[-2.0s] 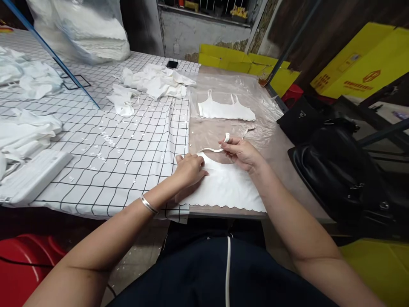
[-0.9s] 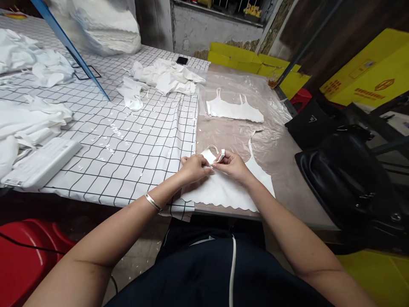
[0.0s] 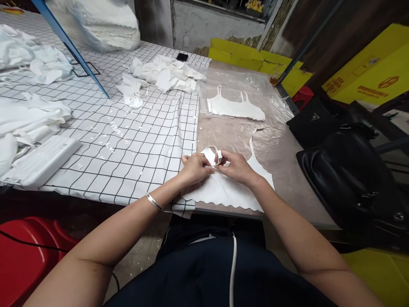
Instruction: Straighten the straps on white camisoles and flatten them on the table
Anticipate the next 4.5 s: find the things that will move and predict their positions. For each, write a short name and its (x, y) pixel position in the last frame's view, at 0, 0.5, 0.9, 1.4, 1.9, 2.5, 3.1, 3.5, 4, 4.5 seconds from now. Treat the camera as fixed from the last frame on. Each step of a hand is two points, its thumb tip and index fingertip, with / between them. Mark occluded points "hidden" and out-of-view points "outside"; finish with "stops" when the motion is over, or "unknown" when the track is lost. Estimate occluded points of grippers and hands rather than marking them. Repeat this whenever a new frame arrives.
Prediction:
white camisole: (227, 189) (227, 187) (229, 182) (230, 181) (218, 185) (219, 182) (235, 180) (232, 184) (227, 183) (224, 185)
left hand: (215, 169)/(210, 172) (210, 167)/(210, 167) (214, 220)/(220, 193) (209, 225)/(216, 193) (245, 137)/(254, 137) (235, 117)/(233, 118) (270, 166)/(277, 162) (274, 154)/(270, 159) (244, 174)/(238, 169) (246, 178)/(241, 179)
right hand: (216, 167)/(217, 164) (216, 166)/(216, 163) (210, 124)/(211, 123) (237, 150)/(235, 140) (232, 193)/(236, 172) (232, 194)/(236, 174) (269, 170)/(265, 169) (271, 182)/(264, 190) (274, 164)/(269, 161) (258, 168)/(259, 164)

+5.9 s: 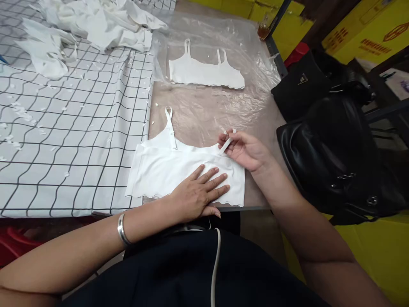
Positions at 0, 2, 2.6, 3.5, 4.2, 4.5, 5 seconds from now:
white camisole: (187, 173) (207, 73) (212, 63) stops
white camisole: hidden hidden (67, 2) outside (201, 162) (257, 167) (309, 139)
left hand: (223, 216)/(230, 189) (178, 77)/(176, 73) outside/(70, 9) unknown
right hand: (228, 135)/(229, 133) (233, 79)/(244, 75) (251, 90)/(261, 84) unknown

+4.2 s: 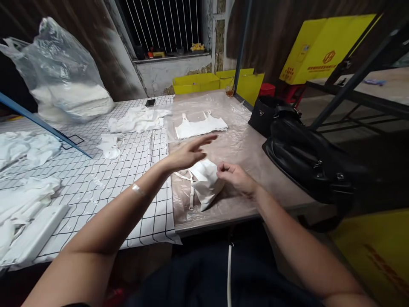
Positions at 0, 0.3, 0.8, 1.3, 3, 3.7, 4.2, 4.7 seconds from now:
white camisole: (206, 181) (231, 171) (236, 151) (217, 157) (221, 74) (222, 188) (225, 193) (220, 195)
left hand: (204, 157)/(217, 141) (230, 138)/(241, 132) (240, 115)/(235, 119) (199, 133)/(198, 131) (172, 119)/(172, 124) (186, 212)/(187, 216) (209, 192)/(208, 178) (215, 200)/(213, 181)
right hand: (215, 173)/(220, 175) (236, 122)/(244, 121) (243, 99)/(251, 100) (254, 146)/(256, 141) (279, 82)/(285, 78) (273, 205)/(267, 207) (203, 150)/(210, 154) (188, 130)/(189, 130)

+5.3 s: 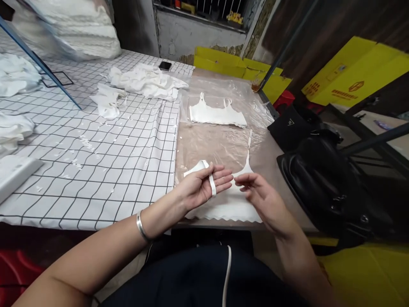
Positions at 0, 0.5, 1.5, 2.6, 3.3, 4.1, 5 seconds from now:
left hand: (213, 166)/(225, 166) (212, 150)/(219, 147) (213, 186)/(208, 180) (215, 185)/(208, 189) (212, 183)/(208, 188) (217, 225)/(220, 202) (204, 241)/(218, 217)
right hand: (239, 199)/(232, 182) (224, 205)/(218, 209) (220, 165)/(223, 167) (214, 182)/(215, 183) (212, 181)/(213, 182) (211, 162)/(212, 159) (202, 131)/(204, 133)

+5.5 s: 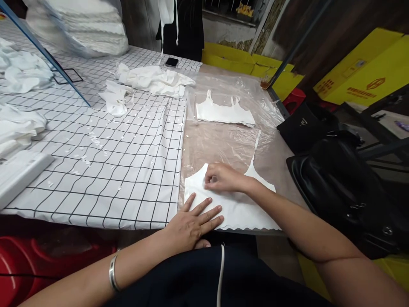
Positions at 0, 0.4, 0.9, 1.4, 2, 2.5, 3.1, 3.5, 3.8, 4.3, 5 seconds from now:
white camisole: (230, 206) (228, 200) (230, 199) (220, 207) (227, 210) (222, 200) (233, 212) (228, 204) (231, 206) (228, 206) (224, 204)
left hand: (212, 246)/(224, 220) (209, 245)/(223, 220) (207, 244)/(221, 222) (258, 156)/(248, 156) (264, 191)/(257, 192) (261, 233)/(267, 208) (273, 172)/(284, 176) (265, 160)/(275, 161) (273, 161)/(282, 161) (266, 171)/(262, 175) (251, 197)/(245, 198)
right hand: (206, 187)/(210, 184) (202, 143)/(207, 139) (223, 136)/(223, 138) (216, 217)/(221, 190) (248, 161)/(254, 162) (260, 123)/(265, 124) (293, 199)/(290, 180) (271, 203)/(265, 200) (257, 193)/(260, 184) (268, 192)/(263, 190) (255, 189)/(255, 189)

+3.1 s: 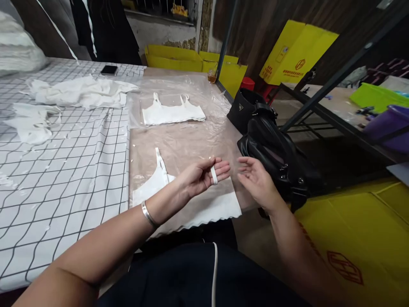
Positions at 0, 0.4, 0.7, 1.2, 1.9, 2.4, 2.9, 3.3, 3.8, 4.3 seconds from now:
white camisole: (192, 207) (190, 200) (192, 202) (190, 202) (189, 202) (188, 203) (186, 203) (186, 201) (191, 198) (176, 116)
left hand: (215, 159)/(221, 160) (208, 149)/(215, 148) (213, 149)/(219, 146) (212, 159)/(210, 164) (209, 186)/(205, 189) (208, 185)/(203, 192) (215, 214)/(216, 197) (213, 226)/(212, 201) (145, 212)/(139, 222) (114, 94)/(106, 89)
right hand: (232, 177)/(230, 162) (213, 188)/(214, 186) (206, 182)/(210, 173) (212, 178)/(213, 177) (206, 179)/(209, 178) (206, 182)/(206, 181) (208, 166)/(207, 163) (201, 141)/(205, 145) (227, 193)/(236, 198) (215, 91)/(223, 91)

